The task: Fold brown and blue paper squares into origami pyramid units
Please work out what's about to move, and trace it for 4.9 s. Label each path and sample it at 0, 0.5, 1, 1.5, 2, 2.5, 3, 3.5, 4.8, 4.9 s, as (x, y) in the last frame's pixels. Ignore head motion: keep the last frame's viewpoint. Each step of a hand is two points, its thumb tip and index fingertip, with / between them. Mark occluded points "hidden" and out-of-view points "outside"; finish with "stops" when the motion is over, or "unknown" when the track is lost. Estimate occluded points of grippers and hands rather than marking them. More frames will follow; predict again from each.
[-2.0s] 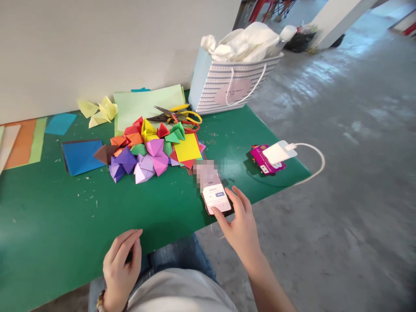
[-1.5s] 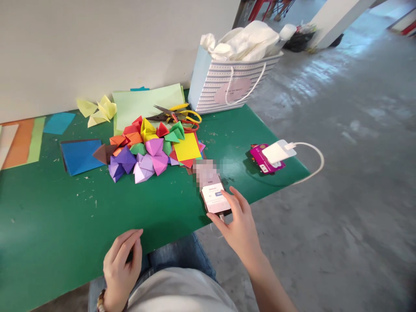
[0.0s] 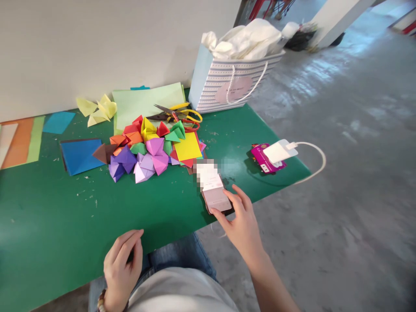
smartphone with white charging cable: (213, 186) (213, 186) (212, 187) (181, 206) (157, 214) (148, 214) (150, 218) (158, 221) stops
left hand: (136, 240)/(143, 234) (136, 241)/(144, 234) (135, 240)/(143, 233) (162, 223)/(172, 199) (129, 215)/(153, 200) (117, 243)/(141, 202) (107, 240)/(146, 200) (123, 222)/(155, 203) (127, 219)/(157, 201) (127, 219)/(157, 201)
right hand: (214, 208)/(223, 192) (214, 207)/(221, 192) (210, 206)/(222, 185) (193, 228)/(204, 197) (181, 210)/(175, 193) (176, 209)/(166, 204) (173, 213)/(166, 200) (170, 208)/(163, 195) (179, 210)/(168, 203) (178, 209)/(167, 202)

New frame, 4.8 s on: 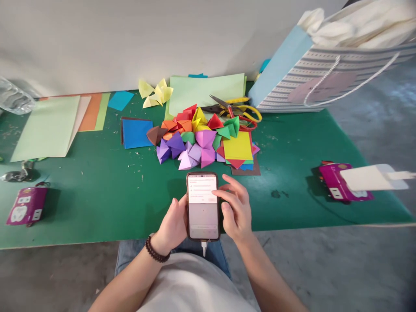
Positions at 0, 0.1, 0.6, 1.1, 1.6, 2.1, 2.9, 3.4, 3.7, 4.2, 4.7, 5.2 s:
right hand: (224, 202)/(213, 193) (223, 202)/(212, 191) (225, 204)/(215, 190) (225, 202)/(216, 187) (224, 202)/(214, 191) (224, 203)/(214, 191) (225, 203)/(216, 191) (216, 200)/(221, 187) (219, 201)/(224, 186) (219, 200)/(224, 185) (218, 200)/(224, 185) (217, 196)/(227, 174)

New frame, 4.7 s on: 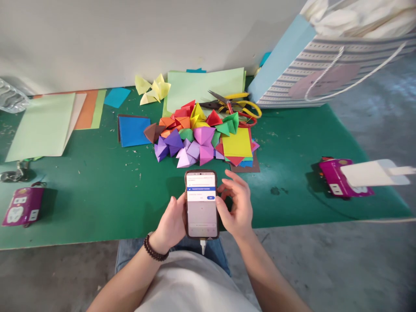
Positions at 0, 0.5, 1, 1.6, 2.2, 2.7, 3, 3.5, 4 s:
right hand: (217, 198)/(223, 183) (215, 195)/(225, 172) (212, 195)/(225, 168) (219, 193)/(227, 169) (220, 193)/(227, 169) (220, 193)/(226, 170) (220, 193)/(225, 170) (221, 191)/(225, 170) (229, 214)/(219, 226)

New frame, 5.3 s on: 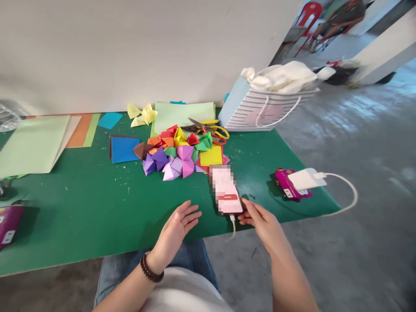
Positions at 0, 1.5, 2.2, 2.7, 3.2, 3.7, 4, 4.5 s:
blue paper square: (125, 149) (121, 148) (121, 183) (157, 211) (167, 218) (163, 212) (164, 211) (153, 218)
left hand: (177, 210)/(192, 202) (112, 150)/(108, 148) (115, 190)/(118, 198) (140, 211)/(137, 210) (160, 234)/(165, 231) (155, 229)/(161, 217) (155, 227)/(161, 216) (146, 222)/(151, 228)
right hand: (245, 203)/(239, 199) (165, 196)/(164, 203) (168, 193)/(165, 191) (177, 217)/(164, 219) (183, 226)/(178, 222) (172, 211)/(174, 206) (172, 210)/(173, 204) (178, 228)/(168, 225)

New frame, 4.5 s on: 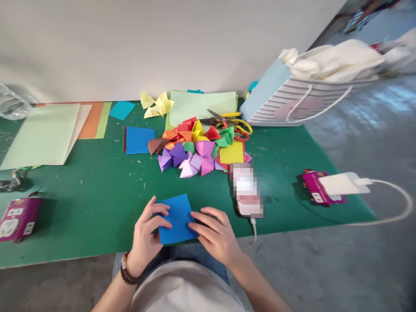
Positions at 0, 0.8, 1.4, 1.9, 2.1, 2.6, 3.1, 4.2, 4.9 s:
blue paper square: (176, 219) (172, 221) (171, 216) (171, 216) (171, 216) (172, 215) (173, 216) (175, 207) (175, 205)
left hand: (166, 221)/(172, 228) (159, 241)/(170, 228) (163, 235)/(168, 219) (162, 233)/(168, 218) (163, 233)/(169, 216) (166, 232)/(168, 219) (166, 227)/(168, 221) (169, 227)/(171, 212) (173, 225)/(171, 212)
right hand: (199, 228)/(189, 225) (178, 223)/(182, 223) (173, 210)/(182, 212) (172, 208)/(183, 212) (172, 208)/(183, 212) (172, 208)/(183, 212) (173, 207)/(183, 212) (183, 210)/(178, 197) (177, 214)/(179, 217)

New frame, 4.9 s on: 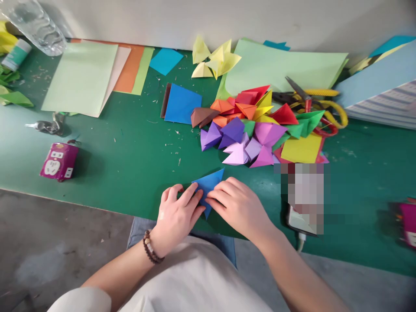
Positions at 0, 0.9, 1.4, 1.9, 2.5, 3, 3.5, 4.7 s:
blue paper square: (208, 186) (209, 189) (209, 189) (209, 188) (200, 192) stops
left hand: (201, 206)/(201, 192) (199, 205)/(202, 193) (200, 206)/(201, 193) (206, 212)/(201, 192) (197, 217)/(193, 198) (197, 216)/(192, 198) (196, 217)/(193, 198) (194, 216)/(192, 198)
right hand: (210, 197)/(211, 200) (212, 206)/(216, 213) (208, 219)/(213, 224) (223, 215)/(219, 213) (209, 211)/(210, 216) (209, 201)/(213, 206) (211, 187)/(215, 192) (212, 171)/(211, 173)

